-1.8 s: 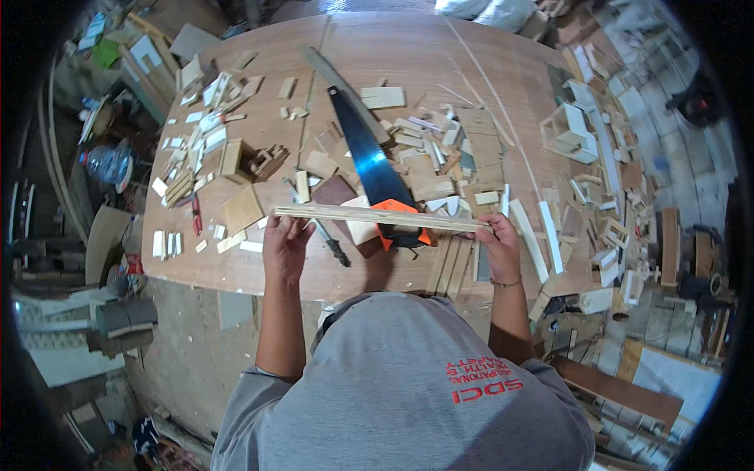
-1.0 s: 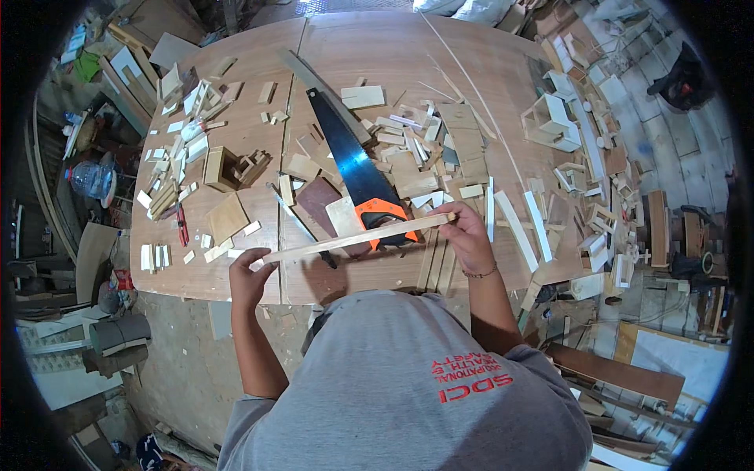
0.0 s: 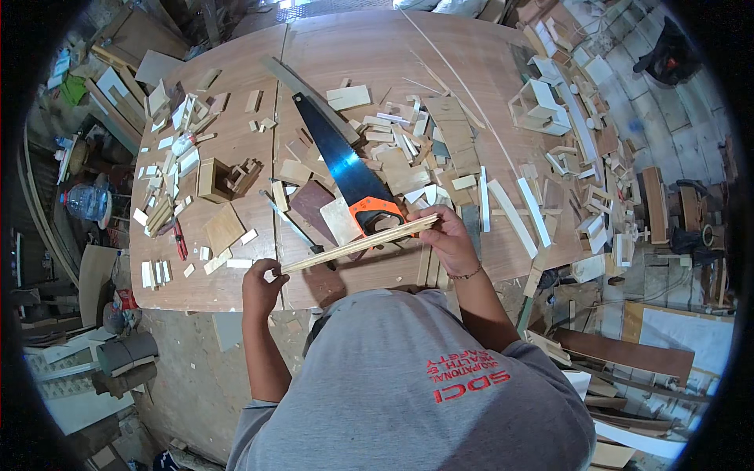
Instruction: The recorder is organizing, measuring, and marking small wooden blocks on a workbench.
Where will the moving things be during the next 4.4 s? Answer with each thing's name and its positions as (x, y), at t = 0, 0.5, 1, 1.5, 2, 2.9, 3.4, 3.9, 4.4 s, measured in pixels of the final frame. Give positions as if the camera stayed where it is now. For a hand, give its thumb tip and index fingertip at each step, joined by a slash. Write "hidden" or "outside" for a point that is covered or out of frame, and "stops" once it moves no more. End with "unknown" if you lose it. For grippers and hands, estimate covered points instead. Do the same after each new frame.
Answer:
long plywood strip: (359, 245) (365, 235) (360, 226) (358, 227) (360, 228) (400, 248) (340, 215) stops
flat brown wooden panel: (432, 261) (432, 261) (432, 261) (432, 261) (432, 261) (432, 261) (432, 261) (442, 240) (445, 233)
left hand: (286, 279)/(277, 270) (309, 267)/(293, 253) (292, 243)/(263, 223) (267, 243)/(261, 234) (267, 253)/(275, 253) (349, 288)/(349, 280) (333, 260)/(330, 257) stops
right hand: (422, 235)/(423, 214) (446, 212)/(440, 199) (447, 216)/(441, 205) (443, 218)/(442, 201) (438, 208)/(434, 191) (441, 221)/(439, 219) (430, 254)/(448, 236) (425, 266)/(447, 237) (458, 238)/(431, 229)

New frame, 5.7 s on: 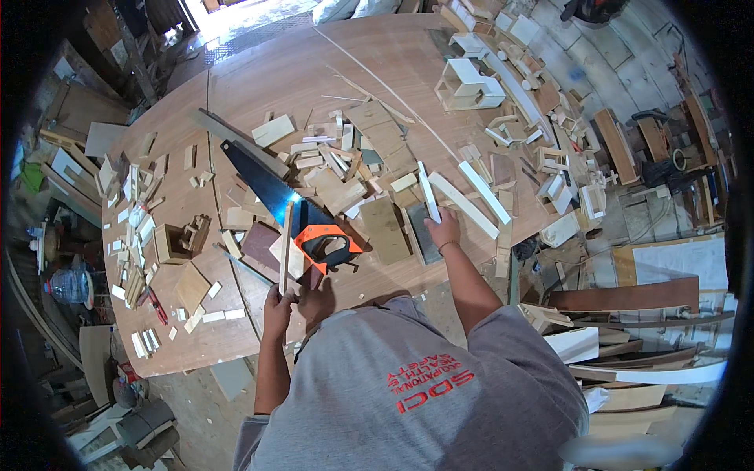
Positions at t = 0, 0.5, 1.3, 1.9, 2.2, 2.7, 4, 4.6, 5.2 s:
long plywood strip: (286, 248) (286, 239) (302, 234) (309, 237) (327, 229) (323, 222) (327, 234) (314, 232) (322, 241)
short white notched wood strip: (429, 193) (424, 184) (356, 214) (365, 220) (356, 246) (373, 251) (384, 259) (374, 258) (407, 267)
left hand: (292, 290)/(291, 288) (292, 280)/(292, 279) (295, 252)/(306, 253) (304, 254)/(310, 260) (316, 260)/(319, 267) (319, 257)/(315, 254) (344, 274)/(332, 264) (339, 275)/(318, 269) (327, 271)/(329, 266)
right hand: (431, 218)/(440, 207) (423, 207)/(419, 206) (362, 244)/(351, 231) (366, 235)/(354, 236) (346, 266)/(343, 251) (369, 254)/(366, 246) (409, 244)/(409, 237) (416, 242)/(413, 230) (432, 241)/(424, 228)

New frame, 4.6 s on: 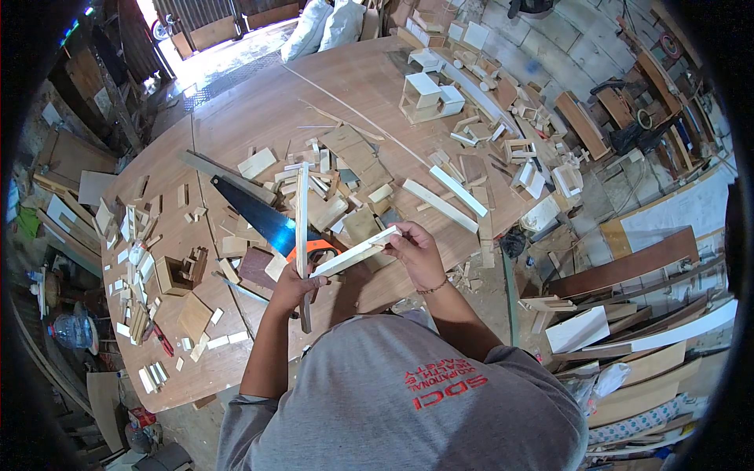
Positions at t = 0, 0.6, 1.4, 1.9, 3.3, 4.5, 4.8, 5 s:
long plywood strip: (302, 244) (311, 253) (327, 260) (336, 260) (324, 197) stops
short white notched wood strip: (356, 253) (387, 256) (364, 257) (366, 257) (363, 241) (340, 267) (327, 271) (319, 286)
left hand: (328, 280)/(309, 276) (318, 278)/(320, 275) (334, 248)/(340, 243) (341, 256)/(341, 243) (355, 261)/(351, 257) (323, 276)/(324, 302) (322, 290)/(321, 291) (314, 306)/(304, 297)
right hand: (393, 236)/(389, 227) (406, 231)/(398, 222) (369, 231)/(364, 222) (379, 230)/(377, 219) (380, 238)/(370, 224) (364, 245)/(355, 238) (352, 260)/(345, 247) (334, 282)/(326, 265)

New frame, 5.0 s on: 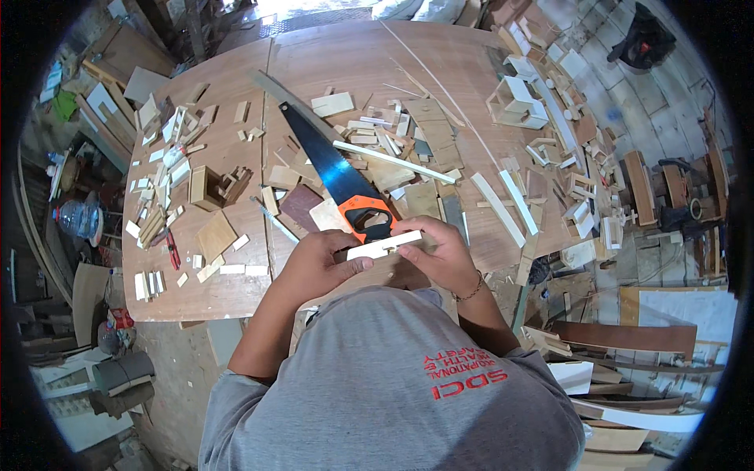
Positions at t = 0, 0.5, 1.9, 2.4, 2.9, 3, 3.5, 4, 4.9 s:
short white notched wood strip: (384, 246) (298, 271) (226, 299) (249, 299) (259, 305) (267, 305) (302, 309) (300, 328) (275, 319)
left hand: (371, 265)/(360, 252) (301, 285)/(285, 268) (214, 303)/(233, 321) (239, 315)/(251, 321) (267, 327)/(254, 308) (275, 329)/(259, 310) (306, 343)/(285, 327) (305, 349)/(288, 336) (282, 328)/(279, 326)
right hand: (403, 247)/(401, 227) (319, 266)/(314, 258) (235, 294)/(231, 274) (253, 297)/(262, 277) (281, 301)/(264, 283) (292, 295)/(275, 281) (323, 288)/(308, 280) (307, 319)/(301, 310) (319, 258)/(311, 237)

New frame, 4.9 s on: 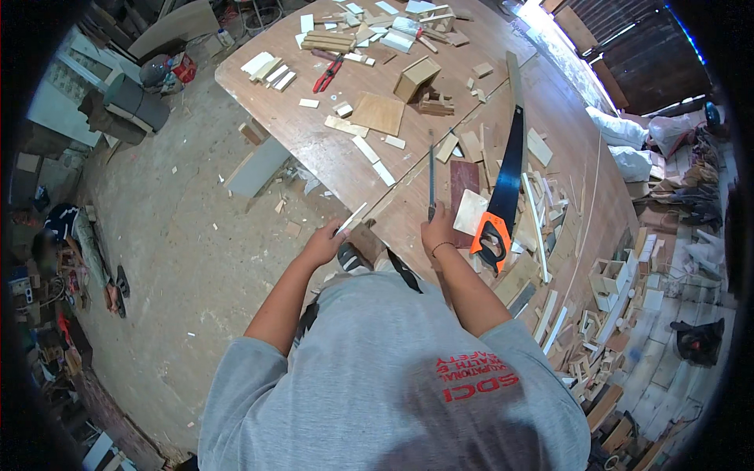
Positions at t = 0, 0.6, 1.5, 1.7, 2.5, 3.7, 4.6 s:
metal file with black handle: (431, 185) (364, 211) (362, 215) (367, 216) (369, 233) (366, 227) (365, 225)
left hand: (348, 233)/(343, 228) (357, 237)/(351, 233) (359, 230)/(358, 239) (358, 230)/(355, 237) (356, 239)/(346, 238) (352, 228)/(345, 236) (353, 227)/(341, 232)
right hand: (427, 221)/(439, 203) (392, 244)/(391, 232) (387, 255)/(384, 233) (392, 256)/(388, 232) (390, 264)/(378, 244) (387, 254)/(376, 234) (384, 253)/(374, 230)

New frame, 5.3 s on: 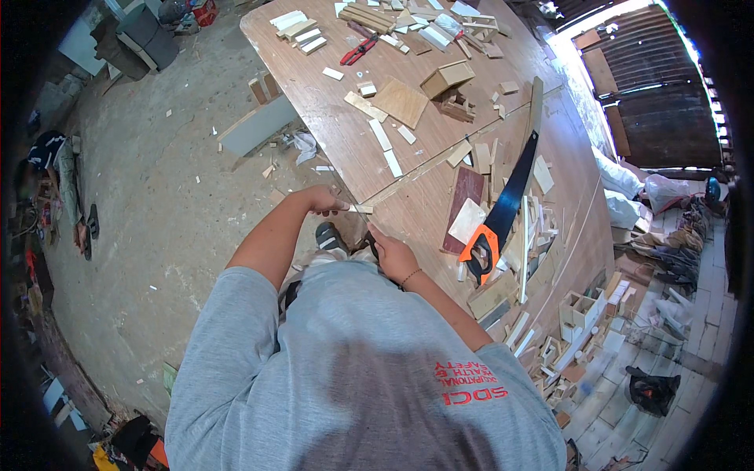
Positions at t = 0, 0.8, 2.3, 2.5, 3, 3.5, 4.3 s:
metal file with black handle: (363, 213) (375, 199) (374, 201) (370, 217) stops
left hand: (349, 209)/(333, 213) (358, 217)/(348, 219) (354, 212)/(353, 222) (355, 208)/(353, 222) (357, 206)/(351, 218) stops
right hand: (377, 246)/(371, 223) (397, 246)/(395, 221) (393, 250)/(389, 223) (389, 255)/(384, 229) (385, 254)/(378, 231) (381, 256)/(376, 231) (384, 260)/(377, 234)

